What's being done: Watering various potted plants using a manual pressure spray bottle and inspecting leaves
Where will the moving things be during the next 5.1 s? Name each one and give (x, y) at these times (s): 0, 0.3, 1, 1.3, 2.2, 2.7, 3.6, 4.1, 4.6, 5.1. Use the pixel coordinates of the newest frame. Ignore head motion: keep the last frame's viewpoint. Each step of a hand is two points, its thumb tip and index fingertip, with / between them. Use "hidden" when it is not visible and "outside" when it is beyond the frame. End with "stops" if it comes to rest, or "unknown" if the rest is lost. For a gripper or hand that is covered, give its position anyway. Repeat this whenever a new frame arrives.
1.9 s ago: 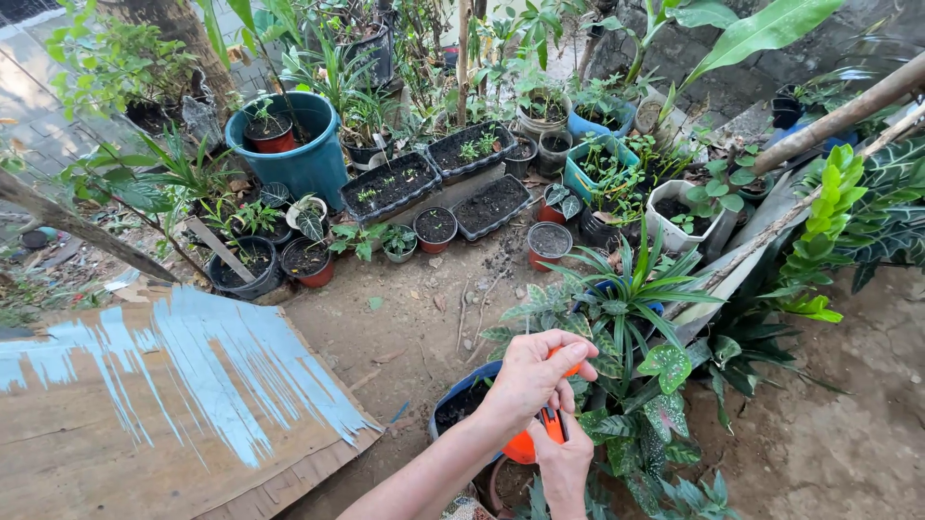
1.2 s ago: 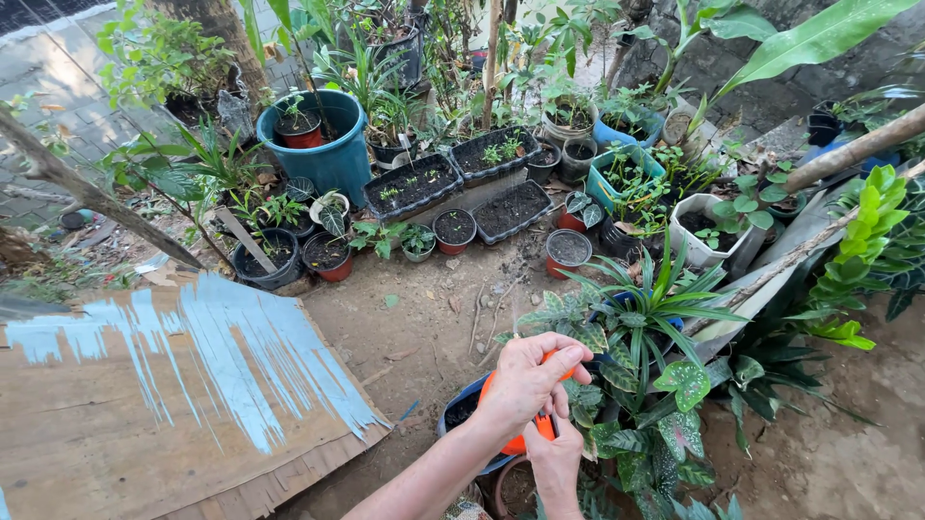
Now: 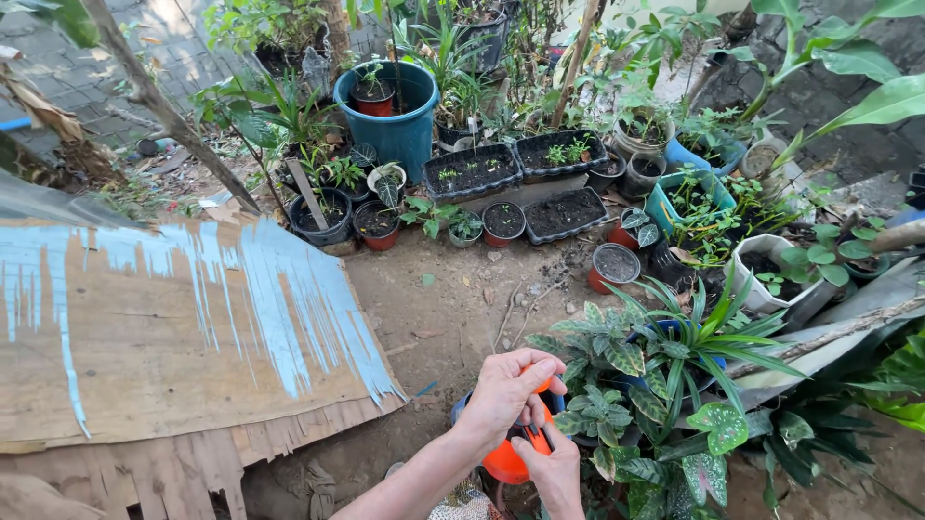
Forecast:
orange pressure spray bottle: (519, 442) (529, 452) (530, 455) (514, 455) (517, 455) (529, 459) (587, 446) (575, 445) (588, 441) (589, 446)
left hand: (549, 363)/(558, 371) (565, 371)/(574, 381) (578, 374)/(587, 384) (560, 367)/(569, 375) (557, 367)/(567, 374) (583, 371)/(592, 381) (665, 384)/(674, 397) (641, 384)/(648, 402) (678, 393)/(678, 408) (636, 395)/(640, 410)
right hand: (516, 440)/(523, 417) (528, 445)/(535, 426) (532, 449)/(542, 425) (518, 445)/(523, 430) (522, 446)/(530, 425) (532, 446)/(538, 431) (578, 442)/(593, 425) (575, 436)/(588, 426) (580, 441)/(596, 423) (588, 440)/(596, 433)

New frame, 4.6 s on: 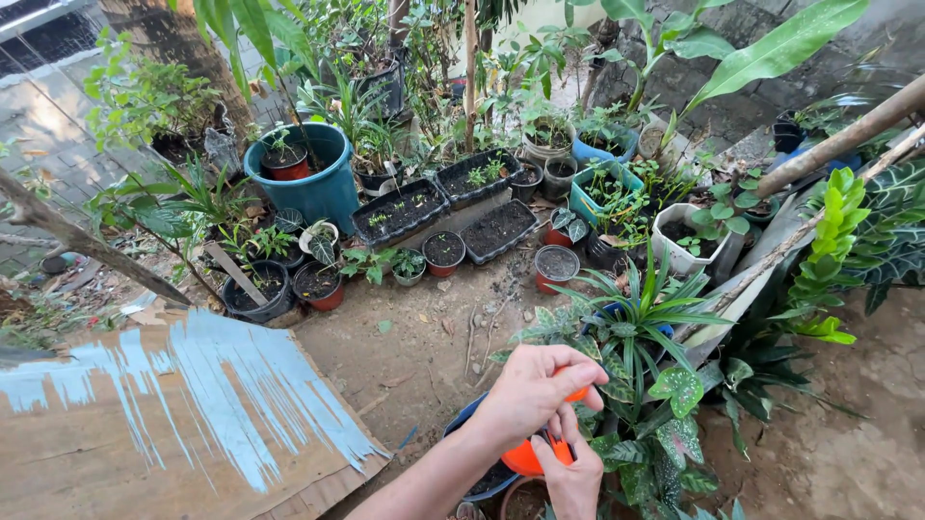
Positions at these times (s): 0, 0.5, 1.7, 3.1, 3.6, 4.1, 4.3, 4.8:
orange pressure spray bottle: (538, 438) (545, 441) (538, 440) (544, 438) (541, 456) (514, 449) (505, 454) (501, 468)
left hand: (592, 369)/(598, 382) (570, 381)/(578, 393) (590, 372)/(597, 386) (581, 379)/(589, 396) (574, 387)/(580, 400) (529, 388)/(539, 401) (519, 391)/(528, 402) (506, 396)/(515, 408)
right hand: (538, 440)/(549, 417) (546, 436)/(552, 427) (536, 440)/(548, 426) (554, 429)/(564, 414) (551, 441)/(555, 432) (514, 443)/(528, 413) (504, 446)/(513, 422) (503, 457)/(514, 421)

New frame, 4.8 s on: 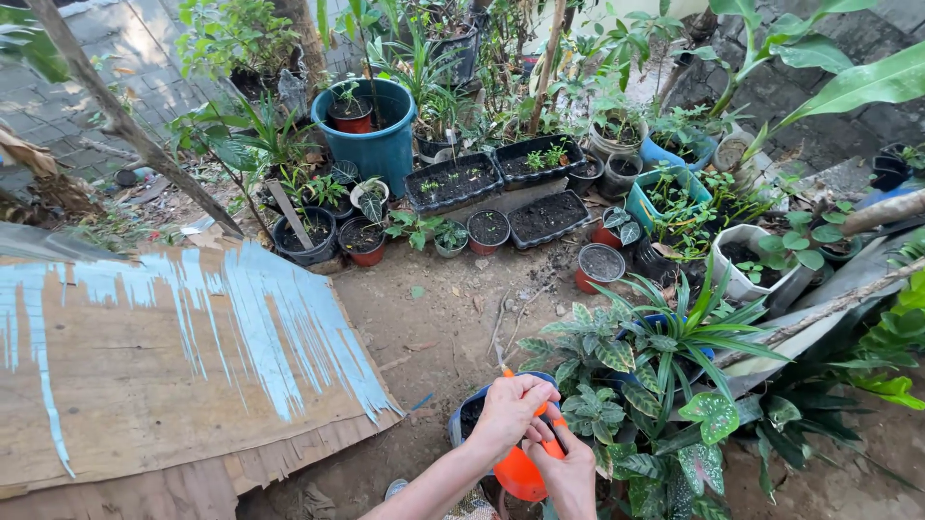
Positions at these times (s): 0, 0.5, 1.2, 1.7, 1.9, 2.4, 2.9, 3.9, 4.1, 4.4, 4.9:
orange pressure spray bottle: (528, 452) (520, 452) (552, 473) (535, 406) (487, 345) (404, 277) (380, 255) (301, 273) (305, 257) (304, 268) (251, 318)
left hand: (546, 384)/(553, 398) (533, 383)/(542, 395) (578, 405)/(585, 421) (583, 379)/(592, 393) (547, 327)/(556, 333) (442, 225)/(462, 236) (417, 199)/(439, 212) (319, 200)/(349, 210) (329, 209)/(360, 217) (317, 211)/(349, 220) (245, 236)/(277, 245)
right hand: (529, 442)/(545, 410) (520, 441)/(524, 422) (555, 461)/(562, 443) (552, 422)/(574, 385) (516, 370)/(531, 342) (445, 296)/(453, 280) (427, 278)/(434, 282) (358, 280)/(367, 270) (365, 284)/(373, 274) (362, 286)/(369, 277) (286, 307)/(294, 293)

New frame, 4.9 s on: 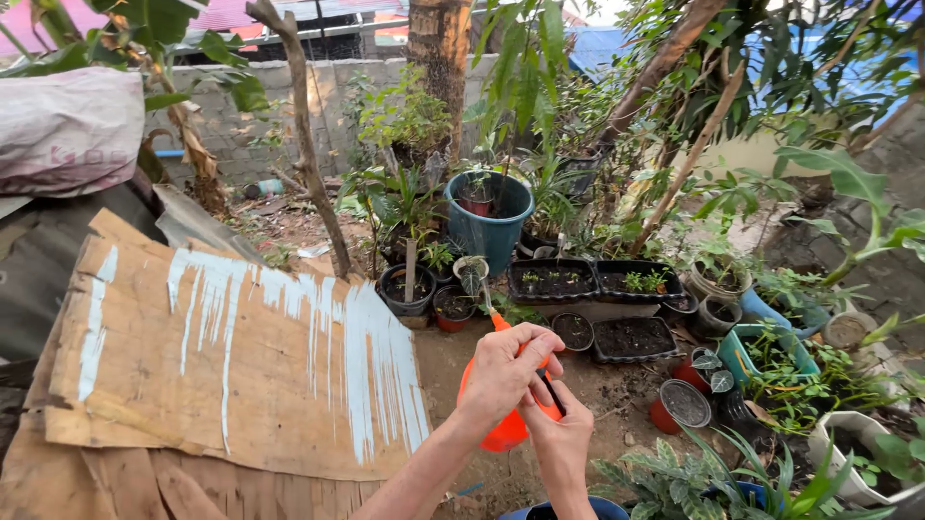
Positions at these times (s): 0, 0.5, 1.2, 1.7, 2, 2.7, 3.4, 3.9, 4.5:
orange pressure spray bottle: (507, 396) (505, 425) (538, 490) (578, 517) outside outside outside outside outside
left hand: (548, 339)/(559, 349) (540, 359)/(551, 370) (573, 414)/(583, 422) (601, 444)/(610, 453) (603, 456)/(612, 463) (626, 470)/(633, 478) (628, 495)/(636, 506) (630, 517)/outside outside
right hand: (522, 392)/(525, 382) (520, 415)/(524, 401) (554, 469)/(556, 464) (581, 503)/(579, 484) (579, 511)/(580, 504) outside/(596, 511) outside outside outside

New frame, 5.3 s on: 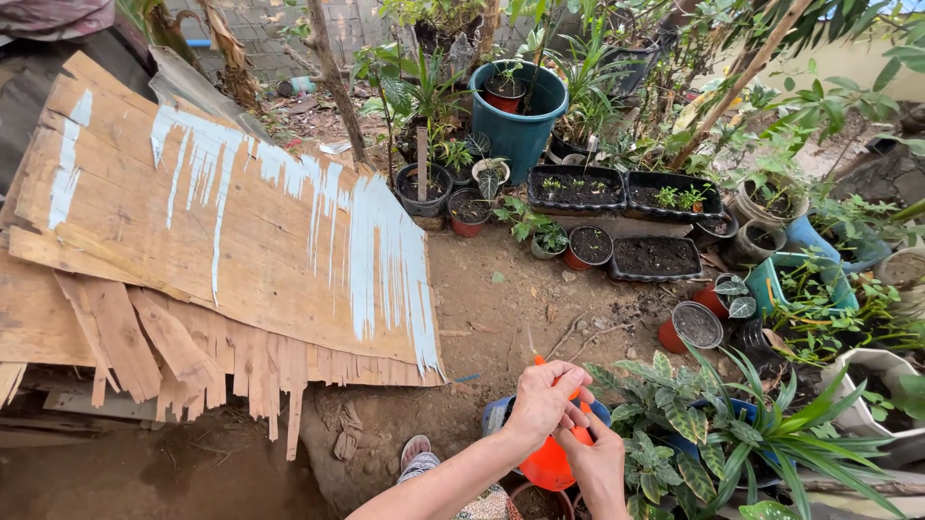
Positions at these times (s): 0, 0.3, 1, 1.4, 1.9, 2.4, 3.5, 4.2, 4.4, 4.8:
orange pressure spray bottle: (554, 441) (561, 439) (565, 457) (563, 446) (547, 418) (539, 407) (530, 398) stops
left hand: (578, 370)/(587, 381) (591, 375)/(599, 386) (584, 380)/(593, 393) (587, 377)/(596, 389) (566, 358)/(577, 369) (563, 351)/(573, 351) (508, 325)/(506, 335) (508, 325)/(509, 329) (508, 324)/(511, 327) (508, 327)/(516, 329)
right hand: (559, 426)/(563, 420) (568, 429)/(570, 421) (564, 441)/(570, 432) (566, 435)/(570, 426) (545, 413)/(551, 404) (541, 404)/(548, 403) (527, 402)/(541, 372) (528, 403)/(536, 385) (529, 403)/(540, 403) (531, 403)/(544, 377)

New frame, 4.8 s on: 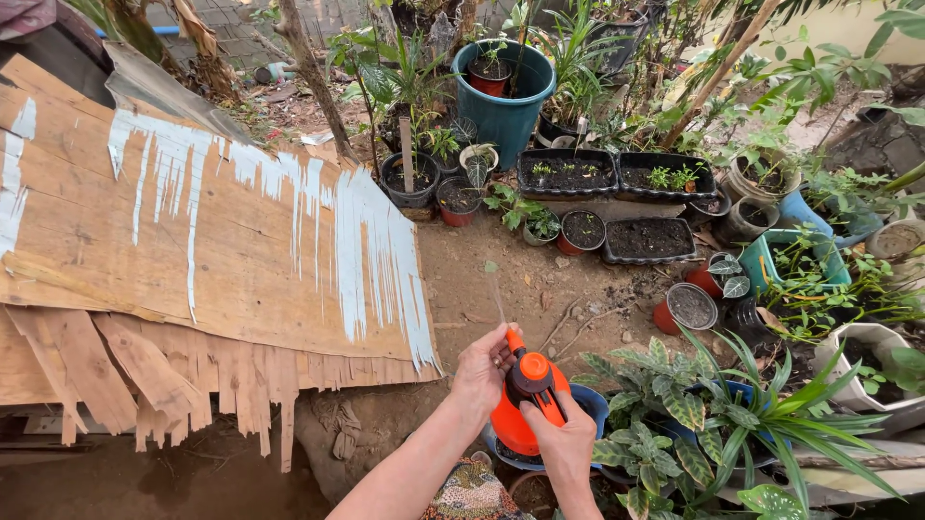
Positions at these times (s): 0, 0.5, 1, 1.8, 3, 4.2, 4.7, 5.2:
orange pressure spray bottle: (528, 400) (530, 402) (538, 416) (535, 402) (541, 402) (540, 407) (518, 402) (470, 402)
left hand: (501, 326)/(509, 327) (504, 326)/(512, 328) (564, 371)/(558, 355) (515, 332)/(524, 323) (523, 326)/(522, 338) (552, 358)/(549, 345) (527, 342)/(540, 339) (478, 337)/(491, 336)
right hand: (526, 405)/(538, 377) (527, 406)/(540, 381) (531, 407)/(545, 382) (534, 408)/(553, 375) (541, 409)/(559, 378) (539, 401)/(550, 376) (527, 395)/(534, 395) (488, 394)/(492, 375)

